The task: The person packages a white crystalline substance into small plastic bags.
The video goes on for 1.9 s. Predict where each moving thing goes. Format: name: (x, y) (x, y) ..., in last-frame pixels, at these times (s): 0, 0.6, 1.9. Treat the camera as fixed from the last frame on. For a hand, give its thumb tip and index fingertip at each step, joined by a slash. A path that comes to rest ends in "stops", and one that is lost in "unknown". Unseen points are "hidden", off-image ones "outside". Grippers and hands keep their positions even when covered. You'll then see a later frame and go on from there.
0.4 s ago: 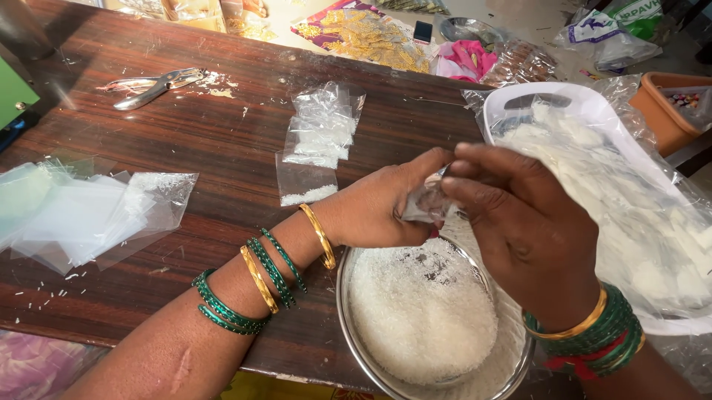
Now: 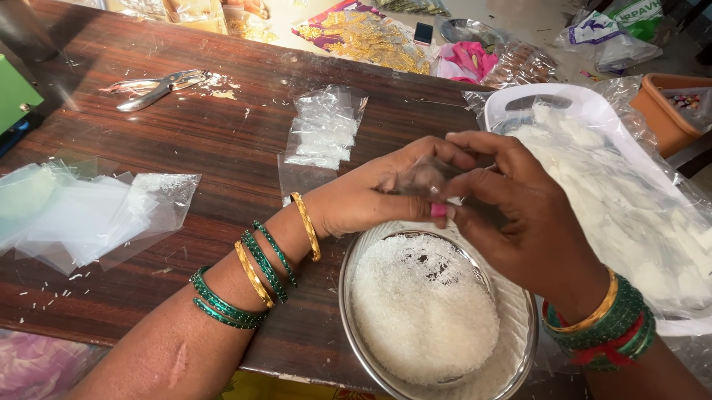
small clear plastic bag: (428, 184) (434, 188) (433, 202)
left hand: (441, 214)/(471, 163) (428, 233)/(468, 172) (430, 246)/(464, 181)
right hand: (464, 213)/(450, 193) (513, 206)/(516, 200) (470, 208)/(457, 184)

